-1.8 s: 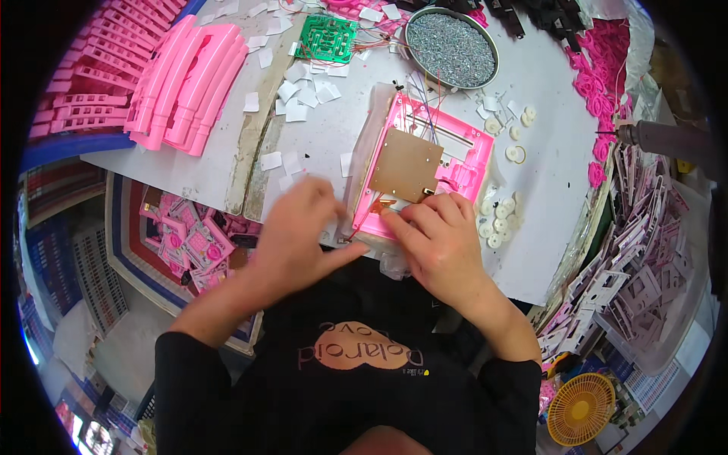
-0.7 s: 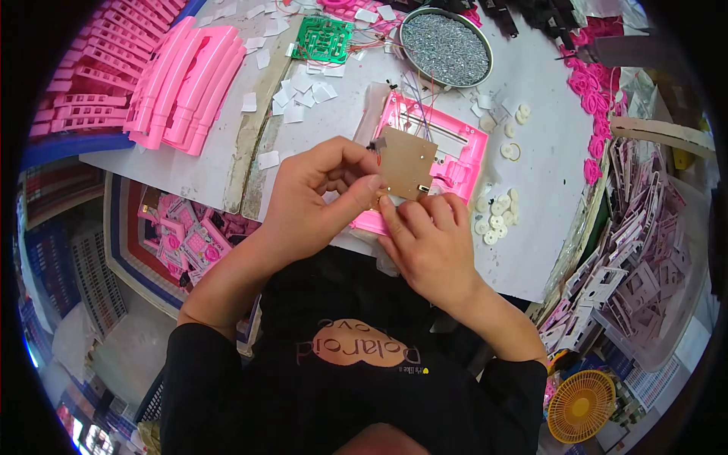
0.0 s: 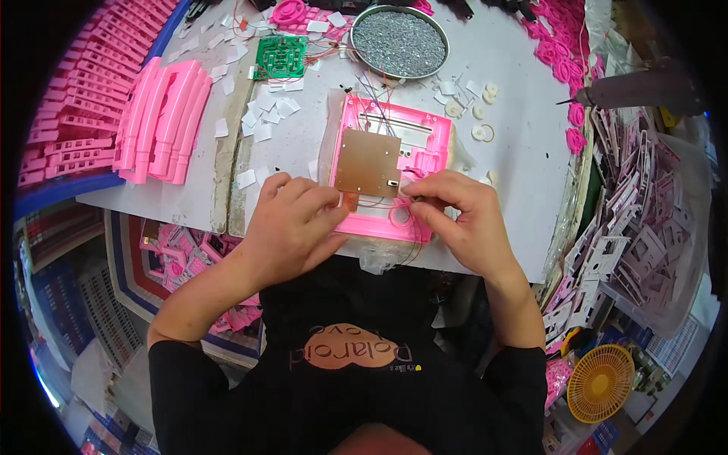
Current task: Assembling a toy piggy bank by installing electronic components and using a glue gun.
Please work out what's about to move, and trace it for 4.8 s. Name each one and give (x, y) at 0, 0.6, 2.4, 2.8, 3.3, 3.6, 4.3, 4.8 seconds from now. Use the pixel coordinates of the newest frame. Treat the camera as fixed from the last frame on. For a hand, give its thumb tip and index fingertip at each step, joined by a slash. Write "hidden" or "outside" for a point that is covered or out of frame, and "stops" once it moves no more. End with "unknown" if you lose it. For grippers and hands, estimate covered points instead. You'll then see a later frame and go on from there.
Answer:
thin red and black wire lead: (392, 207) (391, 207) (405, 217) (407, 218) (412, 221) (393, 220) stops
bundle of multicolored wires: (375, 105) (375, 105) (375, 105) (375, 105) (376, 95) (393, 119) (400, 118) (402, 117)
left hand: (331, 232)/(342, 213) (335, 234)/(347, 214) (374, 255)/(413, 241) (375, 257)/(406, 240) (380, 255)/(414, 239) (369, 183)/(375, 167) (365, 112)/(368, 101) (369, 116)/(365, 110)
right hand: (417, 207)/(413, 192) (429, 237)/(424, 223) (415, 245)/(418, 236) (419, 254)/(417, 232) (389, 113)/(409, 116) (400, 121)/(408, 124) (404, 121)/(406, 122) (406, 118)/(410, 122)

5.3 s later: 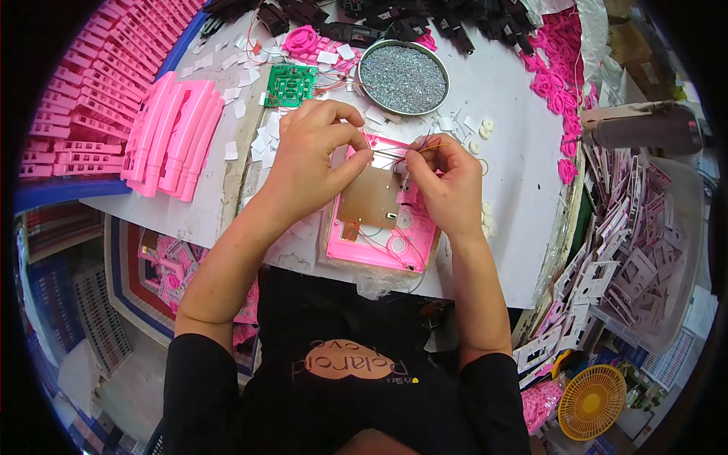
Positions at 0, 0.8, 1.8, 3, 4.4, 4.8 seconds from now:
gray electric screwdriver: (642, 131) (642, 131) (537, 30) (542, 154) (500, 183) (470, 151)
bundle of multicolored wires: (400, 152) (378, 137) stops
left hand: (361, 155)/(358, 149) (335, 230)/(332, 223) (445, 62)/outside (354, 192)/(367, 154) (385, 198)/(387, 186) (297, 188)/(311, 182)
right hand: (410, 153)/(412, 153) (417, 216)/(421, 198) (474, 56)/(490, 33) (421, 143)/(436, 110) (437, 183)/(452, 118) (387, 155)/(402, 120)

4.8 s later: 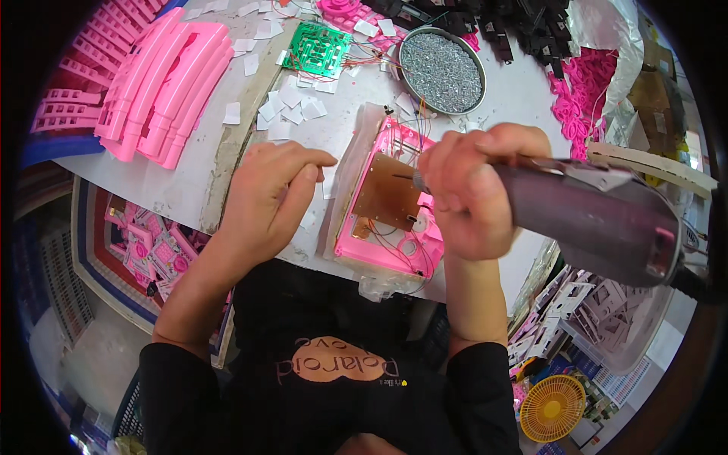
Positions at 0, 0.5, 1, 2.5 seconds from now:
gray electric screwdriver: (574, 212) (523, 185) (514, 188) (572, 316)
left hand: (312, 171)/(328, 166) (326, 187)/(336, 175) (351, 186)/(356, 172) (379, 230)/(376, 219)
right hand: (460, 169)/(482, 134) (409, 154)/(432, 138) (397, 150)/(425, 148) (482, 299)/(521, 207)

